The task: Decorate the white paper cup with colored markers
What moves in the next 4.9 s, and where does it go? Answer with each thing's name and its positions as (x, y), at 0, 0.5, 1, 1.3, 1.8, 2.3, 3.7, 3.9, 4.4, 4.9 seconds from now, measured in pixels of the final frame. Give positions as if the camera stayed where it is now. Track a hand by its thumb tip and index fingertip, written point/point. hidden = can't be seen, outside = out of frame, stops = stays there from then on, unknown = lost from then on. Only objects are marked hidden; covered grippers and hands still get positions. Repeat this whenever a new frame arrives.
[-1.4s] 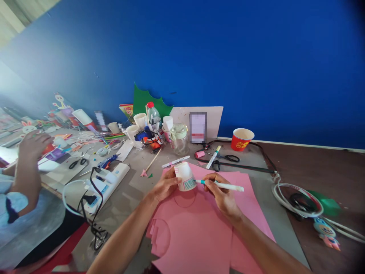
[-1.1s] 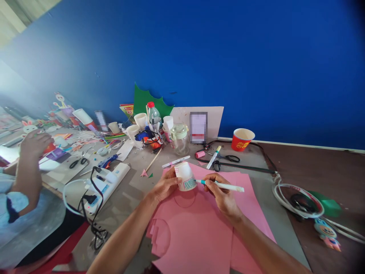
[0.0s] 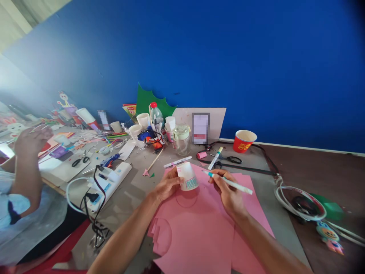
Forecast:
white marker with teal tip: (229, 182) (219, 187) (215, 186) (213, 185) (208, 188) (206, 188) (223, 183) stops
left hand: (185, 179)/(188, 168) (185, 178)/(189, 169) (185, 178)/(190, 168) (184, 177)/(188, 169) (182, 173)/(189, 166) (179, 172)/(181, 158) (191, 190)/(184, 164) stops
right hand: (214, 174)/(212, 175) (208, 176)/(204, 171) (206, 178)/(205, 170) (206, 179)/(204, 168) (201, 183)/(196, 173) (201, 184)/(195, 172) (209, 178)/(204, 183) stops

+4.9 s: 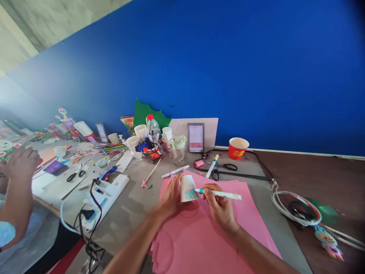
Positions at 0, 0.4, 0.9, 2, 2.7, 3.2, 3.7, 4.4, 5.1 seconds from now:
white paper cup with colored pattern: (188, 189) (188, 188) (189, 189) (189, 188) (189, 189) (188, 188) (188, 188) (176, 177) (188, 187)
white marker with teal tip: (219, 193) (219, 192) (220, 190) (219, 190) (218, 190) (220, 188) (217, 189) (223, 185) (223, 187)
left hand: (191, 202)/(184, 175) (190, 201)/(182, 175) (189, 201)/(181, 175) (188, 201)/(182, 175) (188, 201)/(182, 175) (188, 201)/(183, 175) (188, 201)/(183, 174) (181, 184)/(168, 165) (189, 200)/(181, 173)
right hand: (205, 188)/(202, 192) (207, 186)/(205, 195) (207, 185)/(205, 194) (205, 186)/(205, 195) (205, 185)/(204, 195) (207, 184)/(207, 195) (206, 184)/(205, 195) (212, 180)/(208, 185) (210, 182)/(208, 186)

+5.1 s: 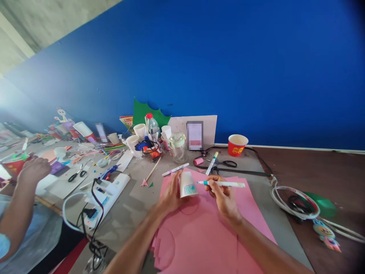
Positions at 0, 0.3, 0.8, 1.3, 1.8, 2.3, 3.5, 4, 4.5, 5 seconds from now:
white marker with teal tip: (222, 183) (219, 189) (216, 191) (218, 187) (215, 188) (217, 184) (216, 182) stops
right hand: (210, 178)/(207, 183) (204, 187)/(203, 191) (202, 188)/(201, 193) (203, 184)/(204, 192) (201, 184)/(203, 191) (203, 183)/(206, 191) (203, 182)/(208, 189) (204, 183)/(209, 189) (204, 181)/(207, 188) (203, 178)/(207, 185)

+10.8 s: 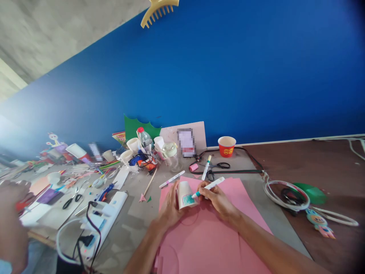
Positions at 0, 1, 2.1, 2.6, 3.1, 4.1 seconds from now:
white marker with teal tip: (209, 187) (209, 191) (208, 196) (207, 195) (207, 196) (208, 191)
right hand: (197, 188)/(202, 194) (197, 195)/(199, 195) (194, 198)/(196, 201) (194, 197)/(194, 199) (194, 201)/(196, 203) (197, 196)/(201, 197)

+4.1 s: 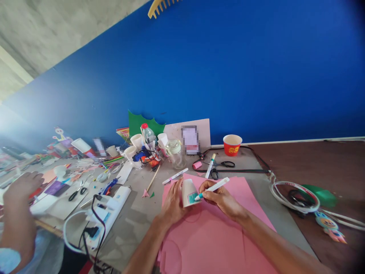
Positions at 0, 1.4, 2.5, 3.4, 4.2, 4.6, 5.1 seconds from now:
right hand: (201, 194)/(204, 195) (198, 197)/(200, 199) (197, 194)/(198, 196) (202, 185)/(206, 189) stops

